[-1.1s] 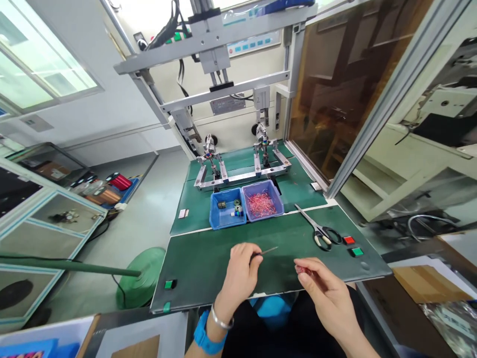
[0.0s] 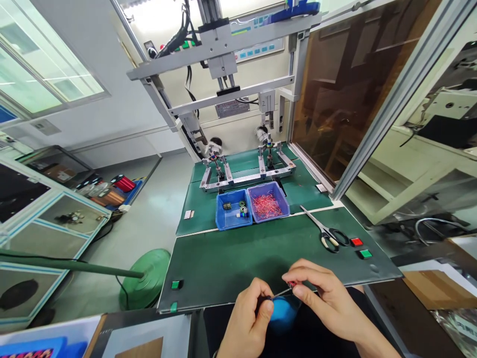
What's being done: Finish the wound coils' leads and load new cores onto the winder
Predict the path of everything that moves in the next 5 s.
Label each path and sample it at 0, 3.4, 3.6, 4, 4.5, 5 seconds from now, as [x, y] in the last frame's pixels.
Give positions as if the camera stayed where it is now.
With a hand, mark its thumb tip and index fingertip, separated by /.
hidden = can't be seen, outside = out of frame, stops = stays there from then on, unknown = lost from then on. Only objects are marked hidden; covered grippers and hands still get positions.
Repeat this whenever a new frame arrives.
small red wire-wound toroidal coil: [293, 283] [191, 281] [227, 277] [247, 283] [252, 285] [259, 288]
thin metal hook tool with dark handle: [274, 296] [186, 279] [224, 273] [247, 277] [252, 282] [263, 284]
left hand: [271, 298]/[271, 308] [207, 269]/[208, 277] [236, 276]/[234, 275] [241, 282]/[249, 282] [248, 287]/[250, 285] [254, 292]/[257, 286]

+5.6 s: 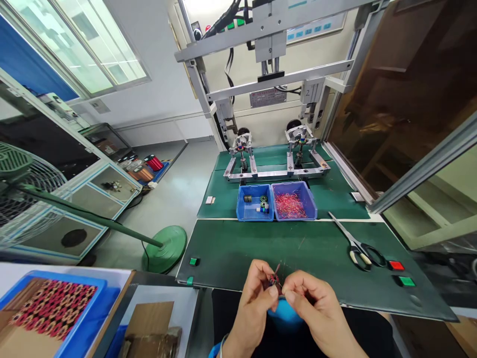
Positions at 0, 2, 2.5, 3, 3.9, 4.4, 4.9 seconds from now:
small red wire-wound toroidal coil: [277, 285] [197, 263] [240, 264] [255, 281] [223, 268] [238, 273] [257, 278]
thin metal hook tool with dark handle: [271, 277] [193, 259] [236, 262] [252, 275] [221, 264] [235, 268] [259, 272]
left hand: [277, 283]/[274, 279] [217, 257]/[213, 261] [254, 263]/[253, 268] [273, 278]/[267, 284] [237, 264]/[235, 271] [253, 272]/[251, 276] [259, 279]/[261, 275]

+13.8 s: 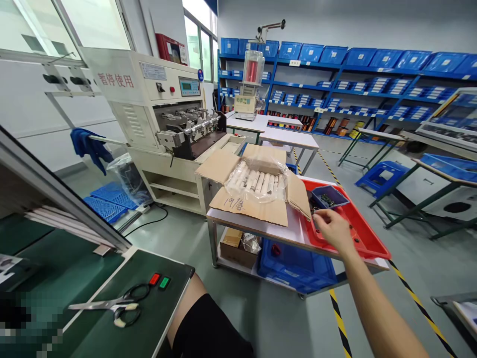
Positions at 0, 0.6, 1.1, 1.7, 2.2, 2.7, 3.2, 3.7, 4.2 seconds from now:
right hand: [305, 215]/[304, 217] outside unknown

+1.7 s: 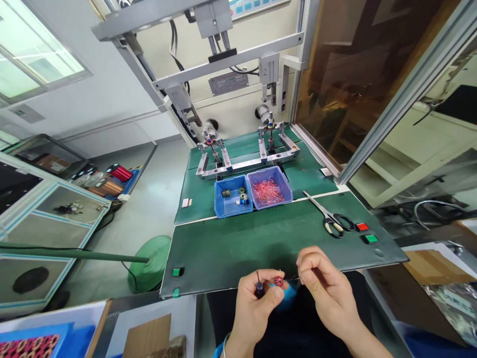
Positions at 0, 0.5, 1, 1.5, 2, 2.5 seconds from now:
small red wire-wound toroidal coil: [278, 281] [286, 287] [286, 286] [287, 286] [284, 283] [279, 276]
thin metal hook tool with dark handle: [259, 284] [264, 282] [262, 282] [264, 293] [266, 279] [258, 273]
left hand: [285, 288]/[284, 276] [282, 284]/[286, 285] [287, 290]/[282, 282] [288, 289]/[287, 285] [284, 283]/[282, 276] [280, 278]/[271, 267]
right hand: [301, 272]/[301, 282] [291, 279]/[289, 288] [294, 283]/[292, 288] [293, 280]/[291, 288] [297, 294]/[294, 303] [298, 289]/[296, 294]

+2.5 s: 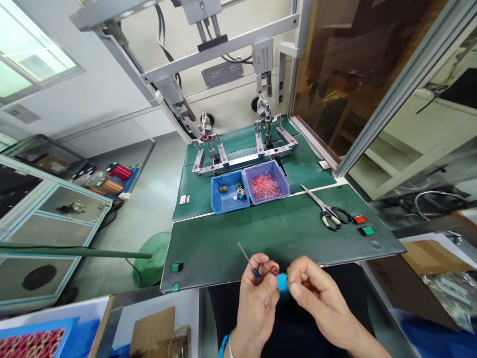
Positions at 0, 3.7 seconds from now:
small red wire-wound toroidal coil: [274, 271] [218, 262]
thin metal hook tool with dark handle: [253, 268] [214, 258]
left hand: [274, 273]/[266, 261] [229, 263]/[230, 268]

